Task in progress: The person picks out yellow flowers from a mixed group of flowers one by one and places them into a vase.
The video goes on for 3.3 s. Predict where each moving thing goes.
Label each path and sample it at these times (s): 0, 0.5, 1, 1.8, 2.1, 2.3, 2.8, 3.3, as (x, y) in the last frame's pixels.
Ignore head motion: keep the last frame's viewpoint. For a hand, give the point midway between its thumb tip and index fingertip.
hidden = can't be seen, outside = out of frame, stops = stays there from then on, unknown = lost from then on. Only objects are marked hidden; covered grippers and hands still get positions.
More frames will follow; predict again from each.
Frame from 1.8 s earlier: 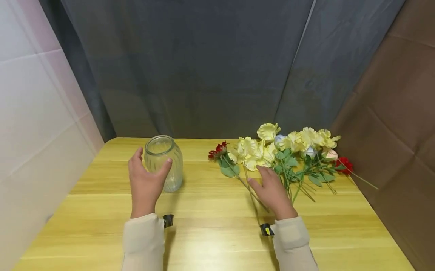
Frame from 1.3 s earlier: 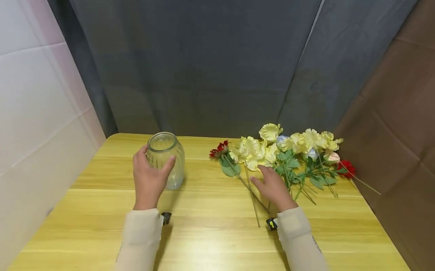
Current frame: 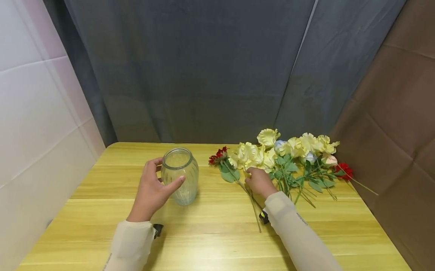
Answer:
clear glass vase: (181, 177) (182, 178) (187, 182) stops
yellow flower: (243, 156) (241, 151) (245, 141) (283, 130) (300, 134) (312, 138) (318, 144) (322, 147)
left hand: (166, 168) (167, 168) (173, 175) stops
right hand: (236, 174) (235, 169) (238, 165) (244, 155) (253, 150) (260, 148) (263, 148) (266, 148)

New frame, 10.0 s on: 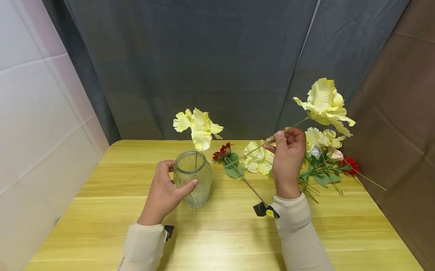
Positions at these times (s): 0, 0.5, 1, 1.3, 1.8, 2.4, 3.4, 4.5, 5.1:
yellow flower: (324, 106) (325, 115) (296, 126) (278, 116) (243, 107) (218, 104) (207, 107) stops
yellow flower: (255, 155) (255, 155) (255, 155) (255, 155) (255, 155) (255, 155) (255, 155) (253, 148) (252, 132)
right hand: (270, 130) (267, 131) (241, 135) (228, 135) (208, 136) (192, 140) (250, 150) (261, 158) (258, 150)

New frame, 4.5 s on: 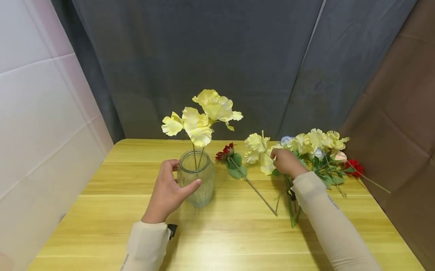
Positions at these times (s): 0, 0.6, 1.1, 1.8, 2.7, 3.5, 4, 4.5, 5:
yellow flower: (258, 148) (255, 132) (254, 123) (250, 98) (260, 111) (259, 124) (271, 123) (307, 121) (316, 130)
right hand: (264, 159) (261, 151) (258, 145) (251, 129) (246, 143) (242, 154) (243, 152) (260, 142) (264, 140)

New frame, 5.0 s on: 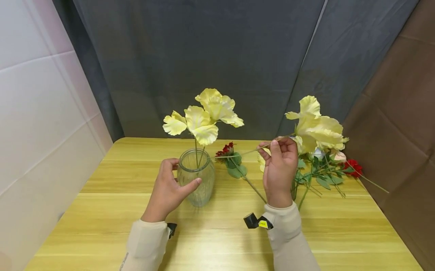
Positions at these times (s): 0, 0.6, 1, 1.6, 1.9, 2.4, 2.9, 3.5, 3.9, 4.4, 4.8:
yellow flower: (317, 129) (267, 122) (244, 127) (223, 141) (215, 146) stops
yellow flower: (303, 142) (303, 142) (303, 142) (303, 142) (303, 142) (303, 142) (302, 143) (289, 132) (288, 124) (292, 113) (286, 113)
right hand: (264, 139) (225, 142) (207, 150) unknown

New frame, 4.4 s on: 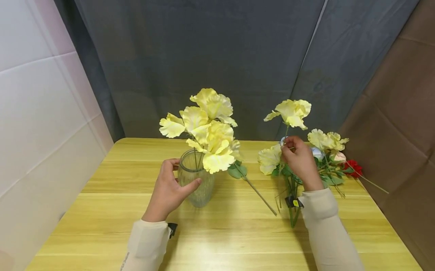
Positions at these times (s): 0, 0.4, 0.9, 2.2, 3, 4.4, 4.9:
clear glass vase: (197, 178) (197, 178) (197, 179) (197, 178) (197, 179) (198, 188) (198, 186)
yellow flower: (292, 114) (286, 113) (286, 109) (327, 110) (336, 129) (269, 129) (250, 129)
right hand: (272, 144) (266, 145) (263, 142) (271, 133) (272, 135) (220, 147) unknown

